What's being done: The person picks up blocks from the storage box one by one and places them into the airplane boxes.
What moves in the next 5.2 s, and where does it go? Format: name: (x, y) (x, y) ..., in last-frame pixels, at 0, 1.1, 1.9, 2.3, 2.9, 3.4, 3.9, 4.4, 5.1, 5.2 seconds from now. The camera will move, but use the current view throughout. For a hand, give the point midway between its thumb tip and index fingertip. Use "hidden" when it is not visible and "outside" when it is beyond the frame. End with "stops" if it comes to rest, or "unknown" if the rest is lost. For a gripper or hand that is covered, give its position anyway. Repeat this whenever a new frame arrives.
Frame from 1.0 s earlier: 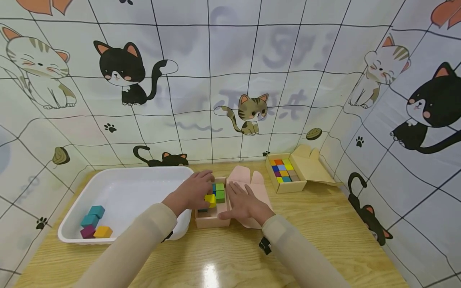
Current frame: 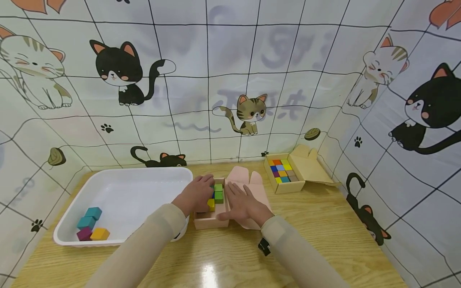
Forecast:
orange block: (100, 234) (100, 234) (100, 234) (100, 234) (101, 233) (103, 230) (113, 215) (137, 203) (190, 189) (198, 189)
left hand: (211, 203) (163, 188) (108, 217) (100, 232) (100, 233) (103, 231) (115, 219) (139, 206) (193, 191) (200, 192)

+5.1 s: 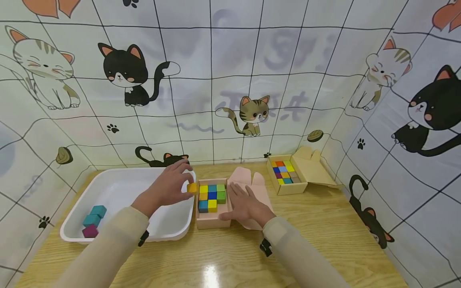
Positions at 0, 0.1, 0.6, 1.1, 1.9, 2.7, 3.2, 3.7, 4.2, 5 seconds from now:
orange block: (192, 188) (201, 189) (216, 196) (221, 202) stops
left hand: (195, 191) (202, 192) (219, 196) (224, 205) (223, 204) (187, 192) (134, 197) (100, 216) (89, 233) (88, 232)

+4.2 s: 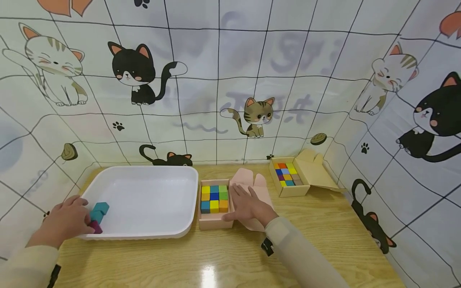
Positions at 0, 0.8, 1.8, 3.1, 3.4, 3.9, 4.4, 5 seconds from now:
purple block: (96, 227) (96, 227) (163, 192) (207, 212) stops
left hand: (93, 229) (92, 228) (162, 196) (206, 214) (207, 208) (183, 186) (120, 188) (104, 203)

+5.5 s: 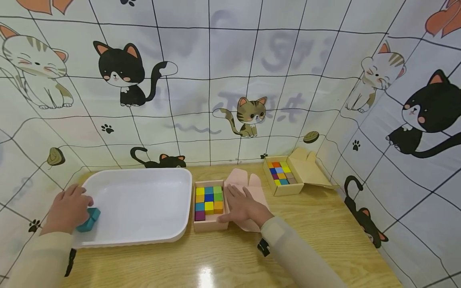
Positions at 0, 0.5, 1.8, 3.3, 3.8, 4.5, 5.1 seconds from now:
teal block: (94, 214) (95, 213) (96, 213) (160, 185) (195, 191) (210, 211) (211, 214)
left hand: (91, 211) (90, 212) (94, 213) (160, 188) (196, 194) (210, 215) (212, 211)

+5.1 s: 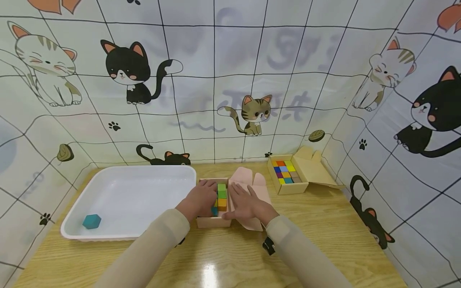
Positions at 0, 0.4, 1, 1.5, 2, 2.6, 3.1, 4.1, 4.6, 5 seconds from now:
teal block: (91, 222) (91, 222) (91, 222) (91, 222) (96, 221) (106, 209) (151, 188) (220, 206) (224, 210) (223, 212)
left hand: (216, 208) (212, 199) (138, 196) (101, 214) (94, 219) (107, 211) (152, 191) (222, 208) stops

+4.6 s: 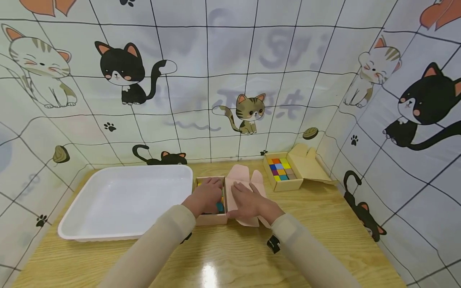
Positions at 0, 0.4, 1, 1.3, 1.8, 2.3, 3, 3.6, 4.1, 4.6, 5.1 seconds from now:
teal block: (220, 208) (284, 213) stops
pink cardboard box: (211, 202) (211, 202) (211, 202) (210, 201) (210, 201) (216, 207) (224, 208) (252, 206) (274, 206) (281, 209) (293, 208)
left hand: (219, 209) (217, 206) (167, 205) (159, 208) stops
right hand: (232, 199) (234, 194) (203, 201) (195, 204) (194, 205) (196, 210) (203, 209) (231, 206) (253, 209) (262, 209) (275, 209)

